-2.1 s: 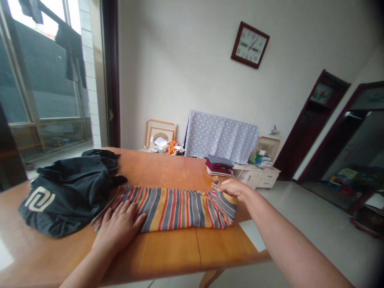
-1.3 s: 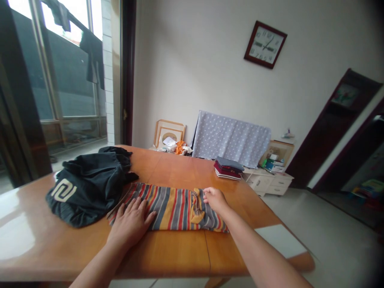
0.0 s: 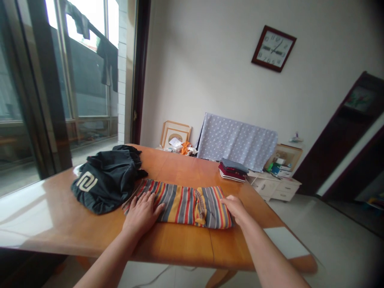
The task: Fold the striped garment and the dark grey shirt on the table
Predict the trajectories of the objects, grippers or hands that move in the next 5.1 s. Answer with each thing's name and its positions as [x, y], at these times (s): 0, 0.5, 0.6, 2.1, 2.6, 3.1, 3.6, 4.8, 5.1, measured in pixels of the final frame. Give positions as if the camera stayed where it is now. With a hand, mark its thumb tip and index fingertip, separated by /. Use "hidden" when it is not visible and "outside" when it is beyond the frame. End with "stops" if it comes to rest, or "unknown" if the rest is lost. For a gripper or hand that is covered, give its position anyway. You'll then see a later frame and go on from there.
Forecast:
striped multicolored garment: [181, 206] [176, 204] [173, 204] [173, 204] [186, 208] [179, 205] [166, 208] [180, 218] [182, 219]
left hand: [163, 205]/[156, 195] [161, 203]/[156, 195] [160, 203]/[156, 195] [160, 204]/[157, 196] [157, 202]/[158, 200] [149, 199]/[152, 200] [146, 198]/[150, 202] [168, 195]/[167, 194] [159, 201]/[157, 205]

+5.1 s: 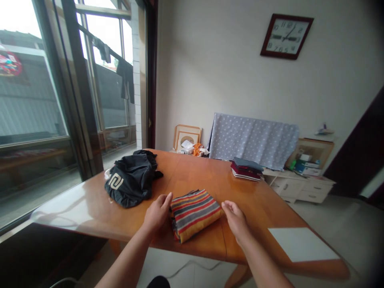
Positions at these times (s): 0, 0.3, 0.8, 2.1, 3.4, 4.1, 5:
striped multicolored garment: [194, 214] [194, 215] [201, 219] [193, 219] [195, 215] [196, 217] [201, 215]
left hand: [173, 196]/[172, 201] [182, 203]/[180, 204] [189, 197]/[187, 200] [183, 218]/[184, 220] [175, 213]/[178, 216] [183, 199]/[185, 195] [183, 197]/[182, 194]
right hand: [223, 203]/[223, 203] [212, 211]/[212, 210] [219, 205]/[220, 206] [194, 206]/[193, 198] [185, 203]/[184, 196] [188, 201]/[188, 194] [219, 203]/[217, 201]

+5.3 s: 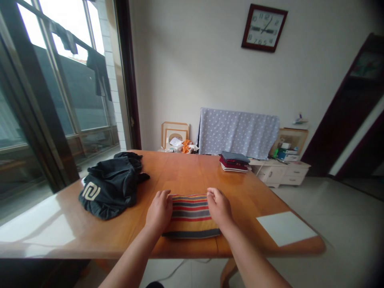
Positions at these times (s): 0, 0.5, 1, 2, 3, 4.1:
left hand: [172, 197]/[173, 192] [186, 210]/[183, 197] [189, 212]/[183, 197] [189, 213]/[181, 197] [183, 203]/[178, 194] [152, 206]/[155, 207]
right hand: [209, 194]/[207, 190] [195, 207]/[199, 196] [194, 208]/[199, 196] [193, 208]/[199, 196] [219, 195]/[215, 191] [230, 212]/[223, 206]

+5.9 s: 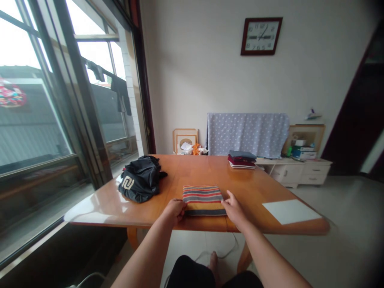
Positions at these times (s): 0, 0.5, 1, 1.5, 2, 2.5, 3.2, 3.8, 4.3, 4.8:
left hand: [188, 204]/[185, 205] [187, 199]/[186, 201] [188, 198]/[187, 198] [190, 200]/[188, 201] [181, 195]/[179, 197] [199, 191]/[199, 185] [201, 198]/[197, 189] [201, 198]/[198, 190] [202, 198]/[198, 189] [171, 195]/[173, 194]
right hand: [222, 201]/[228, 191] [221, 200]/[226, 191] [220, 200]/[226, 193] [220, 201]/[223, 192] [231, 195]/[227, 194] [208, 184]/[206, 181] [203, 194]/[207, 186] unknown

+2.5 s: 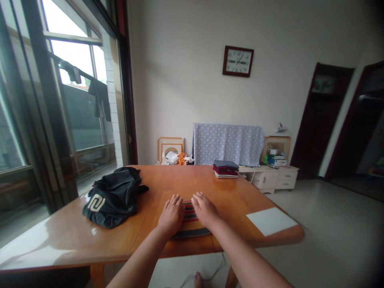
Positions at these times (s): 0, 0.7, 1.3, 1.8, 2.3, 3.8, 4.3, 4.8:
left hand: [183, 207]/[183, 200] [185, 216]/[182, 204] [186, 216]/[183, 205] [186, 215]/[183, 204] [151, 215]/[153, 214] [167, 215]/[164, 224] [176, 217]/[172, 216] [176, 218]/[173, 216]
right hand: [192, 199]/[191, 195] [188, 210]/[192, 201] unknown

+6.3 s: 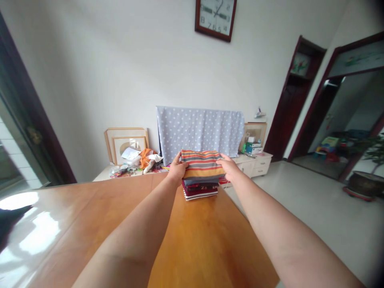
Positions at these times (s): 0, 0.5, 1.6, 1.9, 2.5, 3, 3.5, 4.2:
left hand: [192, 162]/[182, 152] [191, 168]/[188, 165] [186, 167]/[181, 164] [195, 161]/[195, 159] [199, 171]/[198, 169] unknown
right hand: [216, 162]/[220, 154] [215, 165]/[214, 167] [216, 167]/[218, 162] [208, 161]/[207, 158] [204, 170]/[202, 169] [215, 163]/[213, 162] [176, 254]/[176, 263] outside

